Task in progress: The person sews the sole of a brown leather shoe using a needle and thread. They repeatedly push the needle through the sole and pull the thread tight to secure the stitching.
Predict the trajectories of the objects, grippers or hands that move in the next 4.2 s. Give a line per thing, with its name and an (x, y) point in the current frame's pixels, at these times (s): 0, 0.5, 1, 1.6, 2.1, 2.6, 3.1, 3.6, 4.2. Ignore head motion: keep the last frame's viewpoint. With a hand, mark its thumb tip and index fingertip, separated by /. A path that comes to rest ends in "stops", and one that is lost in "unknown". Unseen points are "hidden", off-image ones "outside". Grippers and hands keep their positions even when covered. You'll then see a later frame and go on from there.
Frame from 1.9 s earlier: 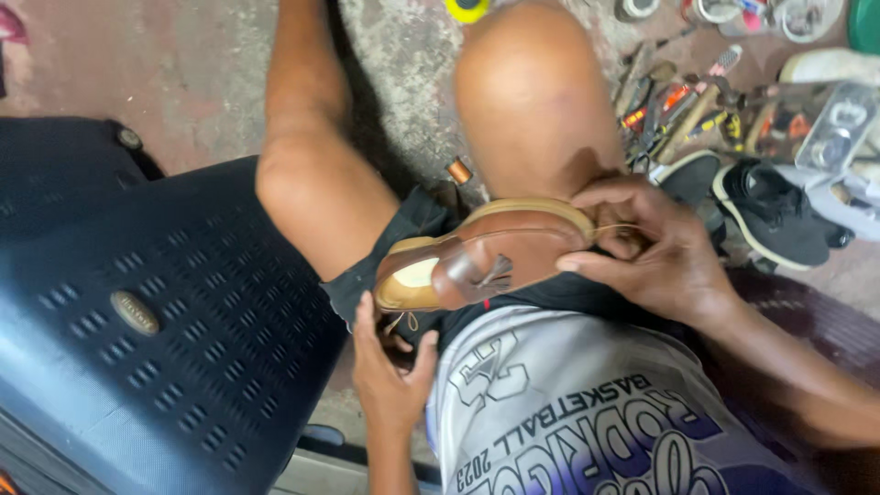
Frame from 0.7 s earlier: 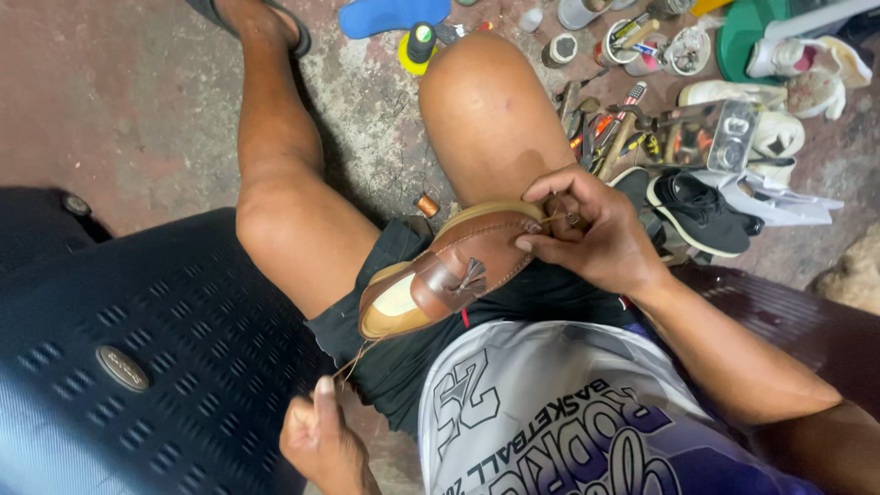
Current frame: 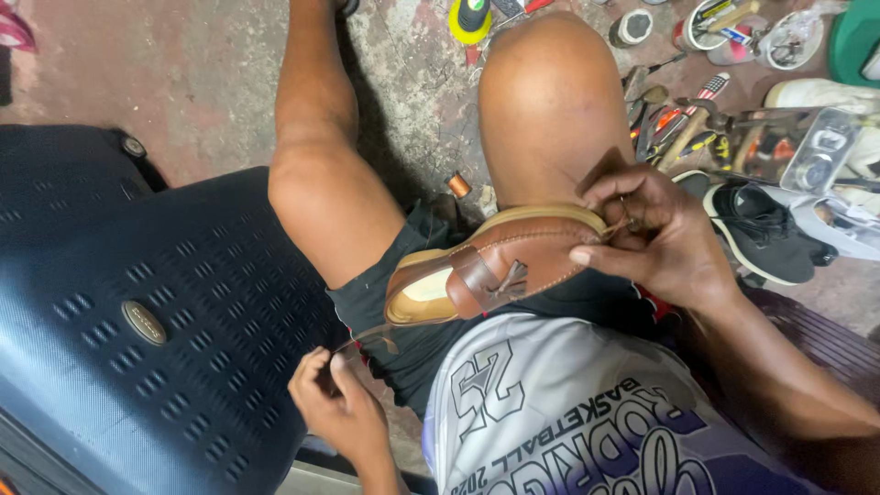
tan stitching thread: (374, 334) (352, 305) stops
left hand: (339, 358)/(333, 356) (464, 299)/(468, 279) (451, 308)/(449, 303) (448, 304)/(443, 294) (453, 321)/(448, 283) (439, 294)/(450, 286) (454, 307)/(446, 286) (448, 307)/(445, 273) (447, 313)/(441, 299)
right hand: (578, 254)/(591, 200) (572, 259)/(583, 207) (575, 252)/(585, 199) (570, 257)/(580, 207) stops

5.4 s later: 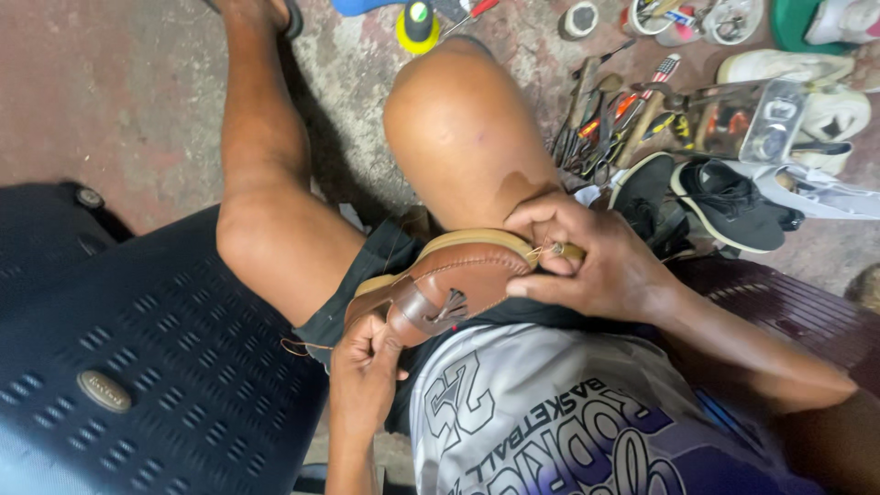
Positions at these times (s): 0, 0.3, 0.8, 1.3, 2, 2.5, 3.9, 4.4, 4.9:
brown leather tassel loafer: (440, 287) (435, 288) (436, 286) (436, 289) (435, 291) (431, 297) (439, 305) (434, 305) (444, 290)
sewing awl with hooked needle: (564, 250) (620, 250) (498, 245) (494, 250) (489, 247) (487, 249) (597, 203) (565, 288) (546, 276)
tan stitching thread: (305, 345) (305, 346) (308, 337) (311, 347) (313, 346) (310, 355) (554, 264) (556, 210) (556, 210)
left hand: (400, 323)/(389, 355) (393, 320)/(381, 354) (387, 320)/(383, 349) (408, 325)/(406, 308) (397, 339)/(387, 353) (399, 326)/(389, 352) (385, 357)/(453, 293) (393, 363)/(442, 301) (409, 346)/(461, 287)
right hand: (516, 290)/(510, 227) (587, 304)/(569, 197) (495, 288)/(489, 223) (491, 289)/(489, 227) (484, 284)/(487, 230) (495, 303)/(492, 241) (596, 200)/(568, 215) (570, 296)/(545, 278) (577, 280)/(543, 265)

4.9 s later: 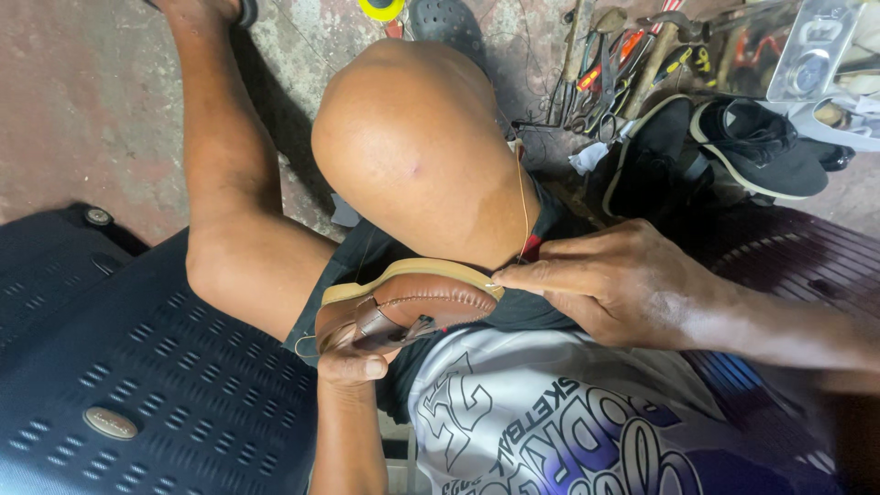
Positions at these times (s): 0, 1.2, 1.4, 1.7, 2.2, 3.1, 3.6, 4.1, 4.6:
brown leather tassel loafer: (407, 302) (383, 295) (381, 295) (383, 295) (399, 300) (398, 295) (378, 318) (373, 310) (373, 311)
sewing awl with hooked needle: (509, 285) (482, 264) (475, 264) (482, 268) (494, 275) hidden hidden hidden hidden
left hand: (370, 369)/(429, 294) (361, 354)/(434, 282) (356, 355)/(434, 288) (360, 350)/(428, 284) (360, 352)/(432, 287) (408, 336)/(455, 292) (458, 301)/(451, 286) (464, 301)/(448, 285) (465, 297)/(454, 288)
right hand: (544, 286)/(505, 273) (533, 289)/(503, 252) (511, 282)/(486, 247) (512, 284)/(508, 266) (533, 266)/(485, 264) (542, 281)/(490, 268) (542, 301)/(500, 281) (537, 288)/(501, 272) (515, 303)/(493, 276)

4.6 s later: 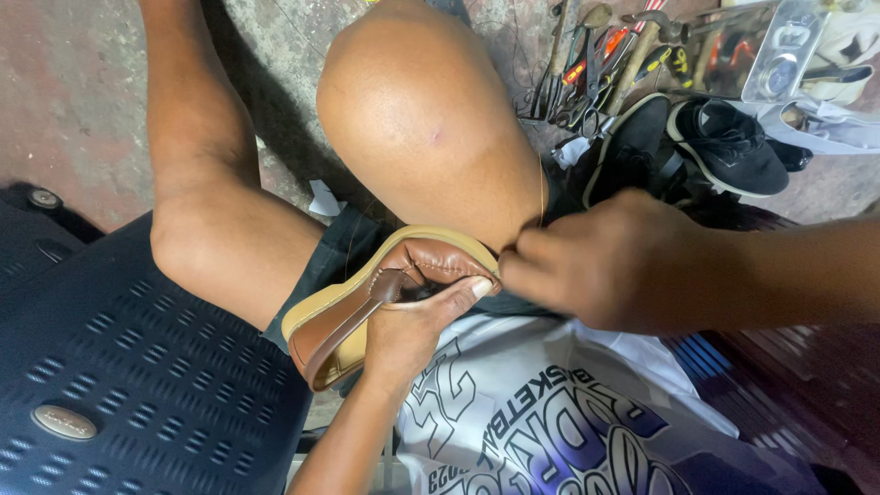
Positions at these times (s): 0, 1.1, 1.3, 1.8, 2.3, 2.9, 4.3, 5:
brown leather tassel loafer: (385, 297) (382, 294) (383, 292) (388, 289) (399, 291) (403, 291) (412, 278) (413, 281)
sewing awl with hooked needle: hidden hidden hidden hidden (510, 258) (559, 228) (514, 267) hidden
tan stitching thread: (542, 193) (542, 193) (542, 193) (547, 187) (324, 361) (521, 238) (528, 215) (541, 177)
left hand: (483, 284)/(471, 274) (480, 283)/(459, 268) (477, 283)/(458, 264) (457, 293)/(450, 267) (268, 394)/(294, 400) (385, 348)/(369, 335) (415, 294)/(426, 277) (431, 307)/(429, 286)
right hand: (542, 290)/(518, 261) (528, 260)/(500, 249) (520, 282)/(516, 262) (520, 264)/(503, 240) (528, 249)/(541, 255) (546, 251)/(537, 225) (543, 270)/(514, 258) (559, 266)/(508, 242)

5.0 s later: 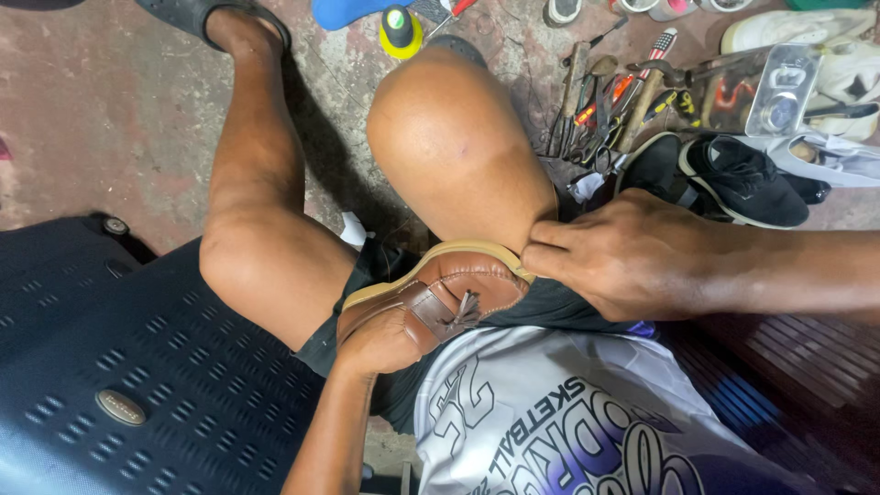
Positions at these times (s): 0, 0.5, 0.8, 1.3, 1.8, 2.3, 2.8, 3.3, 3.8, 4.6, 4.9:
brown leather tassel loafer: (436, 296) (430, 297) (431, 297) (428, 298) (420, 304) (406, 296) (432, 293) (391, 316) (436, 324) (418, 306) (439, 298)
sewing awl with hooked needle: hidden hidden hidden (535, 248) (578, 213) (569, 237) (563, 263) (627, 236) (599, 250) (553, 274) (581, 259)
tan stitching thread: (554, 202) (550, 208) (551, 212) (527, 256) (525, 252) (538, 241) (533, 274) (547, 268) (559, 264) (518, 259) (525, 264)
left hand: (452, 319)/(451, 302) (461, 322)/(449, 307) (452, 328)/(447, 311) (442, 329)/(443, 306) (381, 354)/(391, 329) (520, 276)/(513, 248) (481, 267)/(476, 227) (531, 319)/(532, 231) (586, 332)/(536, 223) (553, 299)/(500, 185) (322, 330)/(331, 325)
right hand: (568, 271)/(521, 249) (555, 283)/(519, 259) (568, 280)/(529, 260) (555, 264)/(584, 228) (560, 254)/(617, 195) (553, 276)/(608, 229) (541, 289)/(544, 279) (594, 267)/(592, 260) (560, 269)/(543, 254) (572, 282)/(551, 258) (574, 281)/(549, 241)

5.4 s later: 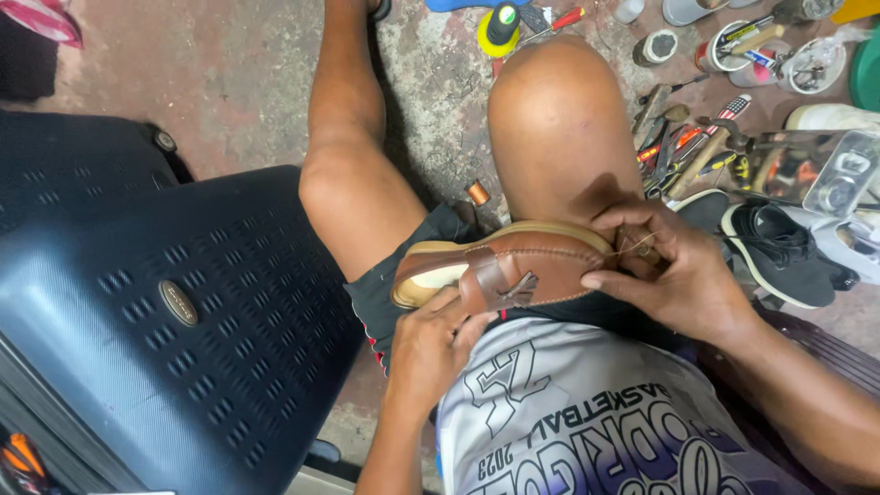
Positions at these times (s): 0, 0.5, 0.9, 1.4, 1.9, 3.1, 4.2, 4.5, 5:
brown leather tassel loafer: (502, 268) (505, 266) (506, 263) (501, 268) (502, 267) (484, 276) (496, 268) (494, 271) (517, 253)
sewing awl with hooked needle: (642, 249) (651, 246) (650, 242) (639, 241) (636, 242) (637, 265) (567, 258) (562, 258) (665, 226)
tan stitching thread: (628, 246) (635, 241) (640, 238) (379, 335) (379, 325) (599, 255) (395, 311) (388, 316) (631, 246)
left hand: (488, 315)/(484, 292) (486, 328)/(467, 305) (455, 300)/(460, 300) (328, 346)/(325, 395) (352, 336)/(342, 335) (456, 288)/(454, 313) (472, 292)/(459, 304) (458, 287)/(467, 300) (573, 280)/(558, 218)
right hand: (593, 281)/(607, 225) (597, 275)/(608, 214) (593, 276)/(603, 212) (588, 267)/(600, 222) (587, 267)/(595, 221) (622, 318)/(611, 209) (551, 278)/(566, 233) (551, 286)/(562, 238) (660, 221)/(655, 247)

